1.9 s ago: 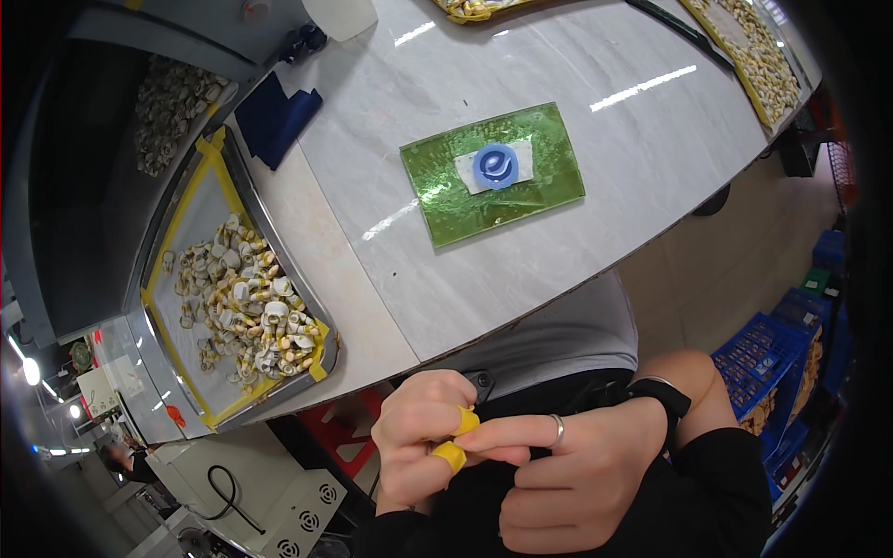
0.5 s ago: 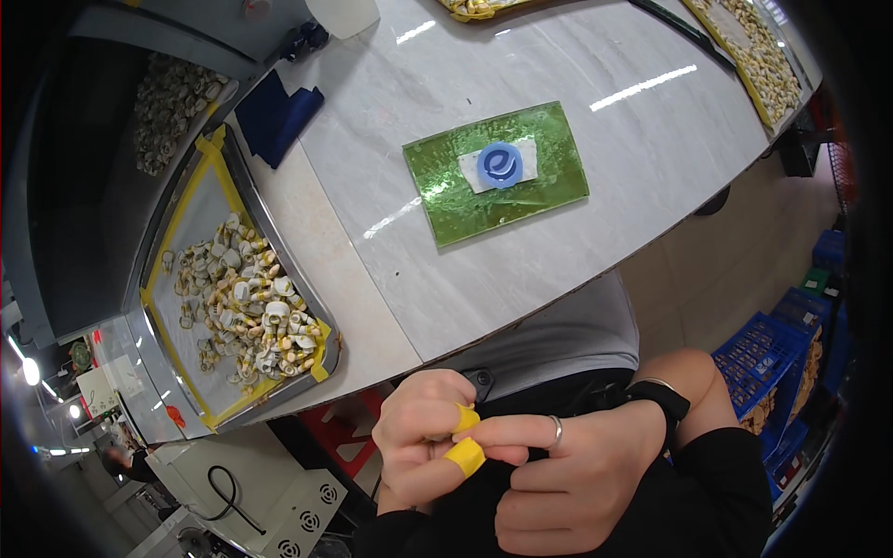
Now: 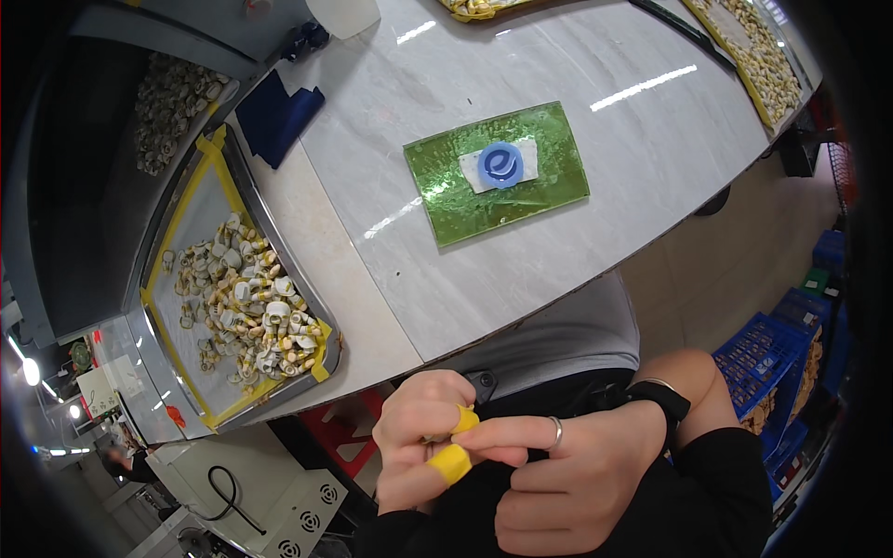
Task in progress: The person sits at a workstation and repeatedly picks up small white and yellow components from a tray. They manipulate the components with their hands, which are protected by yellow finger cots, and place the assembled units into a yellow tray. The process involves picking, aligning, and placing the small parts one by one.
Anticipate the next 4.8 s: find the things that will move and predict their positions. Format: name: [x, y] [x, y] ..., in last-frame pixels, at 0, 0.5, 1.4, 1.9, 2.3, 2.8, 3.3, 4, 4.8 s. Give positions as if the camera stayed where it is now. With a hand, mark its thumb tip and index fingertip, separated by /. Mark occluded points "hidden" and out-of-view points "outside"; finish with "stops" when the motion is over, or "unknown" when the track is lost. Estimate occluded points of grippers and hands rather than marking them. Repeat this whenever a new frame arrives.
white and yellow figurine torso: hidden hidden [400, 339] [434, 353] [446, 376] [445, 376] [471, 375] [468, 381] [476, 415]
small white and yellow figurine arm: hidden hidden hidden [656, 106] [555, 179] [515, 265] [453, 375] [483, 378] [485, 406]
left hand: [489, 438]/[462, 435] [524, 442]/[438, 429] [367, 349]/[429, 306] [427, 374]/[447, 323] [439, 403]/[457, 338] [415, 400]/[459, 345] [435, 372]/[477, 361] [479, 399]/[458, 354] [502, 422]/[454, 387]
right hand: [518, 517]/[535, 505] [520, 496]/[551, 488] outside [665, 103]/[642, 74] [571, 172]/[566, 167] [564, 174]/[538, 161] [504, 355]/[461, 360] [535, 349]/[499, 347] [557, 207]/[529, 195]

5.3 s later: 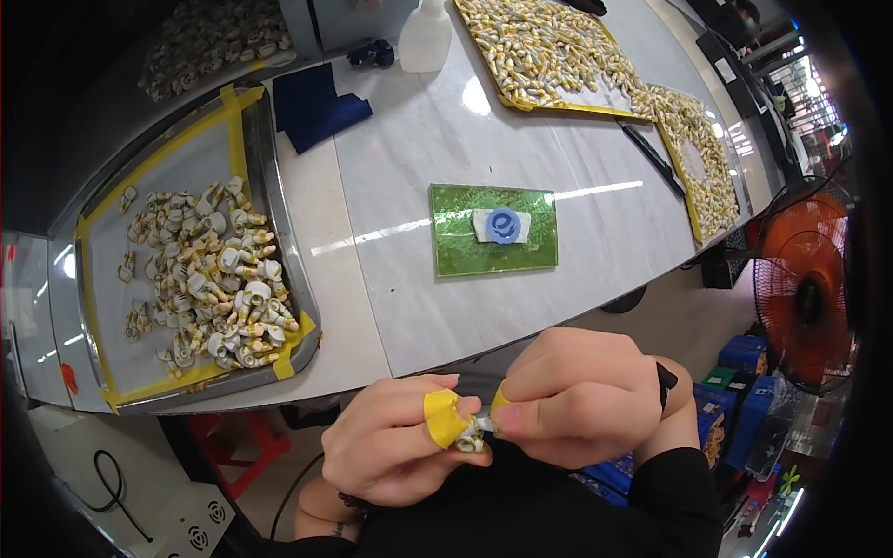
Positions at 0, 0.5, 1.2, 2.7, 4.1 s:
white and yellow figurine torso: [469, 438] [480, 449] [434, 392] [473, 405] [485, 437]
small white and yellow figurine arm: [486, 423] [494, 434] [458, 384] [496, 392] [514, 434]
small white and yellow figurine arm: hidden hidden hidden [484, 378] [505, 415]
left hand: [490, 441]/[466, 410] [489, 442]/[473, 421] [428, 420]/[431, 363] [445, 393]/[460, 402] [506, 444]/[465, 418]
right hand: [497, 420]/[508, 421] [500, 433]/[508, 433] [589, 88]/[594, 83] [528, 359]/[512, 350] [513, 426]/[536, 417]

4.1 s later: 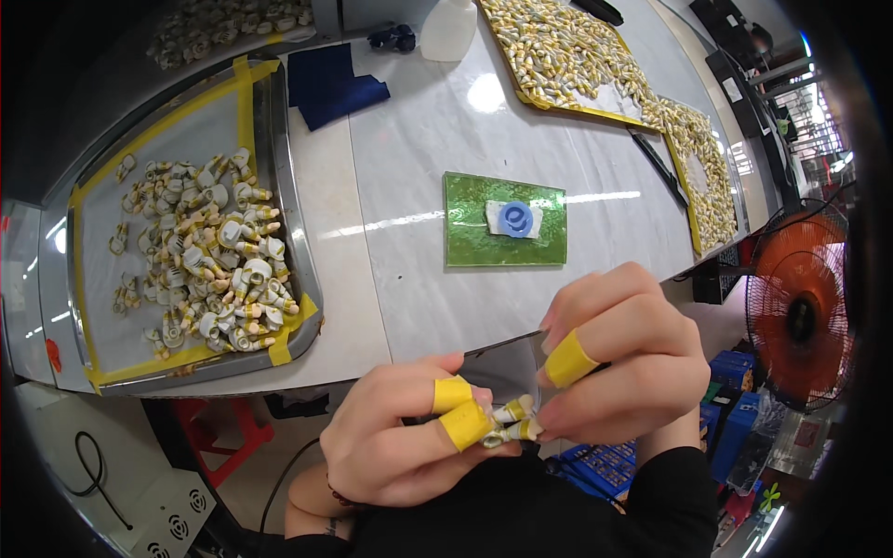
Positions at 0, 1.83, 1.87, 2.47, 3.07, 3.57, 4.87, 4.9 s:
white and yellow figurine torso: [493, 432] [502, 451] [502, 451] [499, 454] [500, 456] [500, 457] [490, 448] [492, 451]
small white and yellow figurine arm: [523, 430] [532, 451] [532, 451] [527, 453] [528, 455] [528, 456] [493, 467] [496, 468]
small white and yellow figurine arm: [513, 410] [518, 434] [518, 434] [514, 436] [514, 439] [514, 439] [510, 470] [513, 471]
left hand: [511, 440]/[475, 412] [489, 440]/[488, 430] [489, 441]/[487, 431] [492, 454]/[485, 436] [484, 458]/[483, 442] [485, 457]/[484, 441] [501, 464]/[495, 427] [505, 468]/[501, 434]
right hand: [523, 421]/[548, 411] [534, 407]/[529, 402] [534, 409]/[530, 402] [534, 418]/[529, 405] [528, 423]/[524, 412] [527, 423]/[524, 409] [516, 446]/[522, 432] [517, 448]/[523, 432]

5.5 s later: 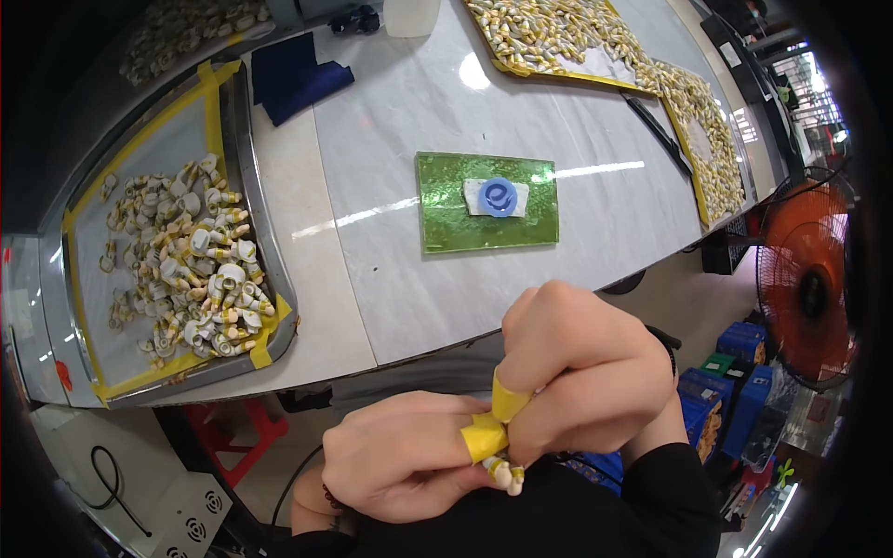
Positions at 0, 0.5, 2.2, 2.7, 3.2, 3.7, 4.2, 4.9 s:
white and yellow figurine torso: hidden hidden hidden hidden [392, 461] [421, 415] [388, 405] [409, 395]
left hand: [505, 468]/[491, 440] [491, 449]/[482, 418] [148, 80]/[139, 65] [83, 185]/[103, 183] [394, 480]/[422, 446] [404, 444]/[442, 387] [366, 429]/[420, 376] [388, 411]/[419, 367]
right hand: [508, 455]/[517, 441] [509, 449]/[508, 432] [780, 380]/[775, 353] unknown

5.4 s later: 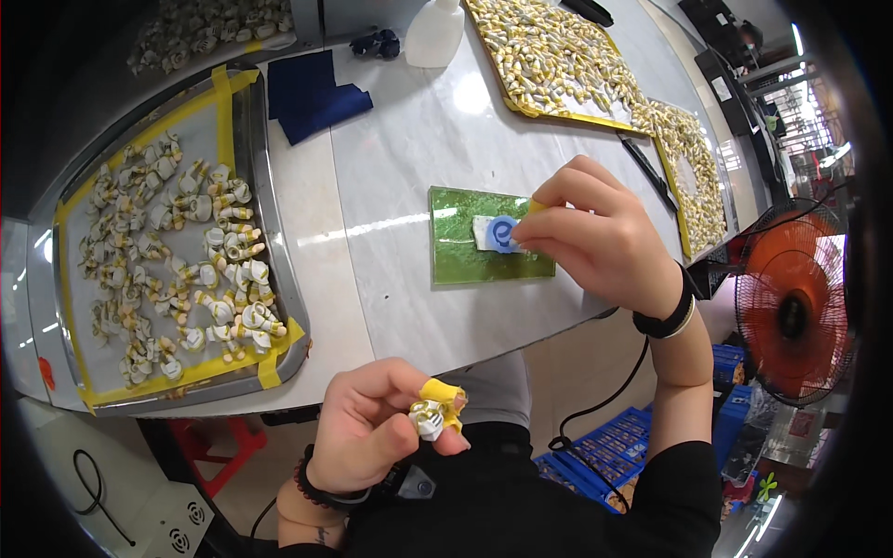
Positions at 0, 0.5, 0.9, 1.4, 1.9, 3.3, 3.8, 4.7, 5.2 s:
white and yellow figurine torso: [428, 420] [452, 419] [457, 423] [478, 454] [469, 443] [418, 442] [421, 453] [460, 458] [472, 465]
small white and yellow figurine arm: [513, 240] [505, 377] [471, 406] [478, 444] [494, 456] [442, 454] [448, 466] [493, 467] [501, 471]
small white and yellow figurine arm: hidden hidden hidden hidden hidden hidden [514, 239] [486, 445] [492, 451]
left hand: [395, 433]/[445, 395] [418, 403]/[460, 409] [429, 395]/[469, 418] [452, 430]/[481, 434] [500, 489]/[466, 419] [444, 470]/[415, 414] [438, 496]/[407, 420] [489, 478]/[455, 440] [499, 478]/[462, 448]
right hand: [541, 243]/[537, 235] [529, 346]/[524, 346] [504, 395]/[496, 395] [499, 430]/[496, 418] [527, 444]/[521, 443] [684, 135]/[671, 118] [543, 245]/[533, 234] [507, 431]/[505, 428] [496, 444]/[520, 441]

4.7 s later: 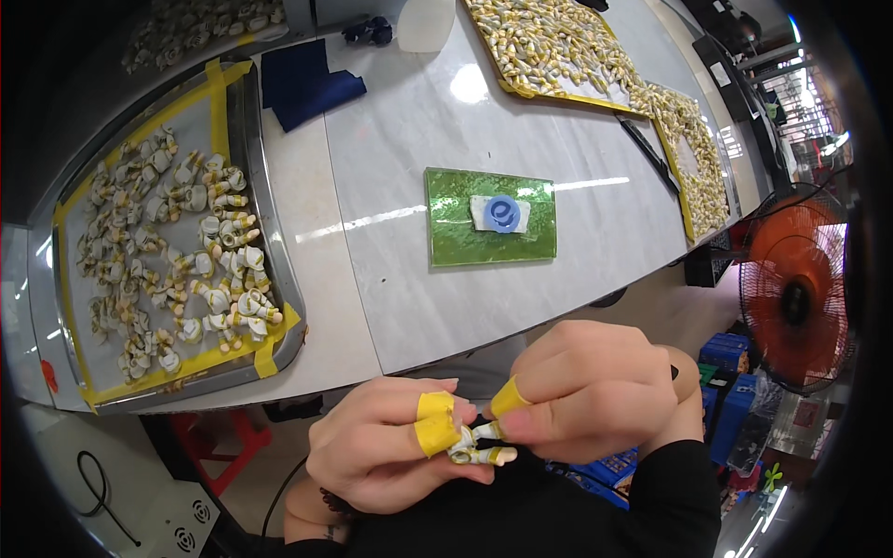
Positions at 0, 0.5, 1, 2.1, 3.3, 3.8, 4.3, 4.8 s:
white and yellow figurine torso: [462, 446] [474, 453] [466, 427] hidden hidden hidden hidden hidden
white and yellow figurine torso: hidden hidden hidden hidden [452, 459] [430, 415] [436, 404] [463, 422]
small white and yellow figurine arm: hidden hidden hidden hidden [580, 80] [532, 242] [500, 220] [474, 406]
left hand: [493, 467]/[456, 427] [503, 467]/[463, 435] [489, 430]/[459, 410] [141, 280]/[126, 206] [441, 451]/[462, 427] [429, 438]/[447, 391] [414, 425]/[445, 379] [428, 416]/[462, 414]
right hand: [510, 417]/[507, 412] [498, 430]/[523, 426] [502, 430]/[507, 415] [557, 396]/[559, 367] [588, 86]/[587, 73] [554, 236]/[544, 223] [526, 226]/[528, 220] [504, 381]/[497, 380]

